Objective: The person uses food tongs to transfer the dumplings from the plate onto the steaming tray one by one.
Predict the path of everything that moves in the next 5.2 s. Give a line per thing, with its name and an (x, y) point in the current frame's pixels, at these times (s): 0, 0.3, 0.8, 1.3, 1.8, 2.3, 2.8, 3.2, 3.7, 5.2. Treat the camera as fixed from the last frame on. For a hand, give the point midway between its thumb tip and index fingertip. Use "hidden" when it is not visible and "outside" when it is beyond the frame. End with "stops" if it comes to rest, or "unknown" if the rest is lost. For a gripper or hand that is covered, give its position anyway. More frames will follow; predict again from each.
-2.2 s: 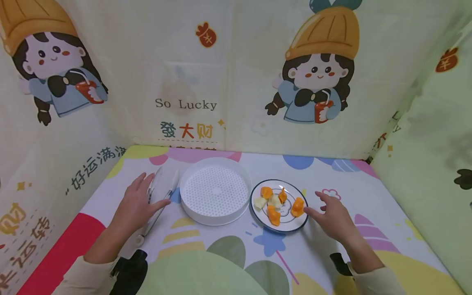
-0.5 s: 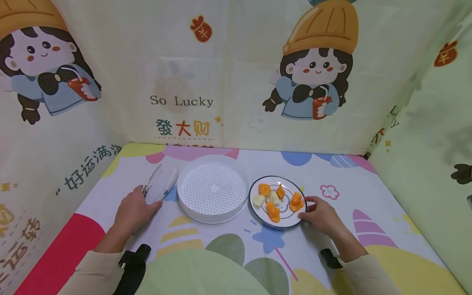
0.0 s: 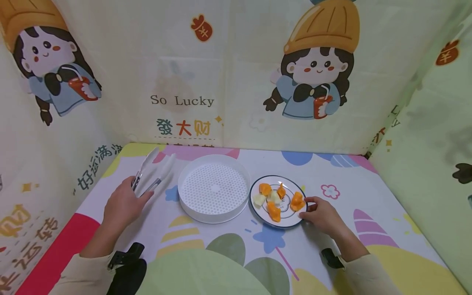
white and metal food tongs: (147, 180) (154, 179) (184, 184) (206, 193) (228, 201) (240, 208) (243, 207) (247, 208) (247, 208) (208, 175)
orange dumpling: (274, 211) (274, 211) (274, 211) (274, 211) (274, 211) (274, 211) (274, 211) (272, 210) (271, 210) (221, 183)
left hand: (139, 190) (147, 189) (173, 190) (196, 198) (217, 206) (231, 211) (238, 211) (243, 211) (242, 213) (203, 179)

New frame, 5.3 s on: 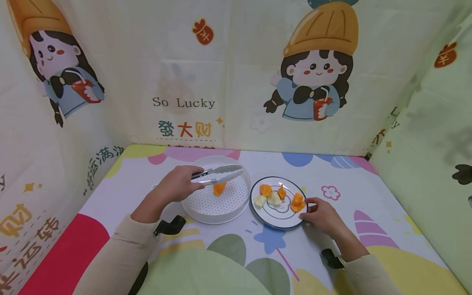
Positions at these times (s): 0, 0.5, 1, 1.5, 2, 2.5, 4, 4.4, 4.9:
white and metal food tongs: (208, 176) (199, 183) (196, 186) (191, 178) (190, 173) (190, 174) (237, 189) (252, 191) (259, 190)
orange dumpling: (219, 188) (218, 185) (218, 183) (213, 173) (211, 166) stops
left hand: (202, 180) (192, 186) (189, 190) (186, 182) (184, 176) (184, 177) (233, 192) (247, 195) (254, 195)

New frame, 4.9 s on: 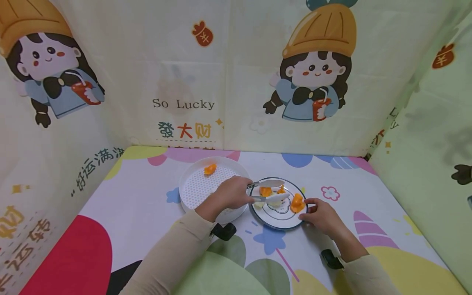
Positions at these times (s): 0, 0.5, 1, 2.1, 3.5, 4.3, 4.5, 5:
white and metal food tongs: (258, 191) (259, 191) (259, 191) (220, 170) (196, 173) (210, 175) (218, 178) (236, 189)
orange dumpling: (281, 191) (282, 195) (284, 195) (250, 168) (220, 170) stops
left hand: (254, 195) (255, 194) (254, 192) (215, 176) (190, 176) (205, 180) (211, 184) (230, 194)

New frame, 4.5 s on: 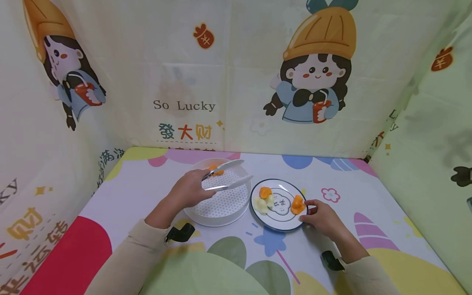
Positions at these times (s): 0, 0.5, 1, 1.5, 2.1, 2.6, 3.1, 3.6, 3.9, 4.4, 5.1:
white and metal food tongs: (218, 179) (236, 190) (260, 198) (270, 201) (272, 202) (269, 201) (260, 192) (231, 173) (215, 171) (205, 172) (204, 176)
orange dumpling: (298, 205) (298, 205) (298, 205) (298, 205) (298, 205) (297, 203) (290, 192) (263, 169) (247, 166) (233, 169) (230, 172)
left hand: (212, 185) (231, 195) (254, 202) (263, 206) (265, 207) (263, 205) (254, 195) (226, 181) (210, 176) (197, 178) (196, 181)

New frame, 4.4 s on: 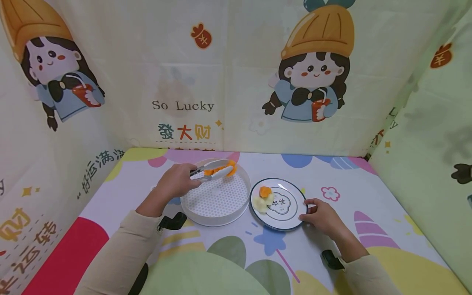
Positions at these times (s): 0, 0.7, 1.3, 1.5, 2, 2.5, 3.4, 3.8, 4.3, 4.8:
white and metal food tongs: (204, 172) (203, 176) (204, 176) (203, 173) (215, 174) (230, 187) (242, 189) (246, 186) (249, 187) (251, 187)
orange dumpling: (265, 192) (265, 192) (265, 192) (265, 192) (265, 192) (265, 192) (267, 190) (270, 186) (273, 184) (278, 184)
left hand: (196, 178) (195, 181) (196, 180) (196, 177) (209, 179) (227, 193) (236, 195) (241, 194) (243, 194) (246, 194)

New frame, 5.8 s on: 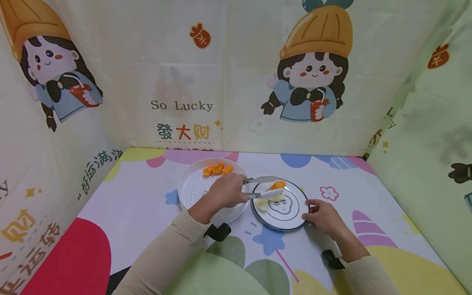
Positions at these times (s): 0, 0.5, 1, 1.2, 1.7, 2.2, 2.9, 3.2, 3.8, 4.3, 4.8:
white and metal food tongs: (252, 188) (255, 186) (256, 185) (255, 186) (253, 189) (252, 185) (253, 184) (246, 182) (214, 173) (208, 178) (210, 180)
orange dumpling: (278, 185) (282, 190) (283, 190) (282, 189) (280, 189) (282, 189) (283, 185) (279, 181) (247, 169) (238, 175) (237, 176)
left hand: (247, 194) (250, 193) (251, 191) (250, 193) (247, 196) (248, 192) (250, 189) (243, 187) (208, 179) (202, 182) (203, 183)

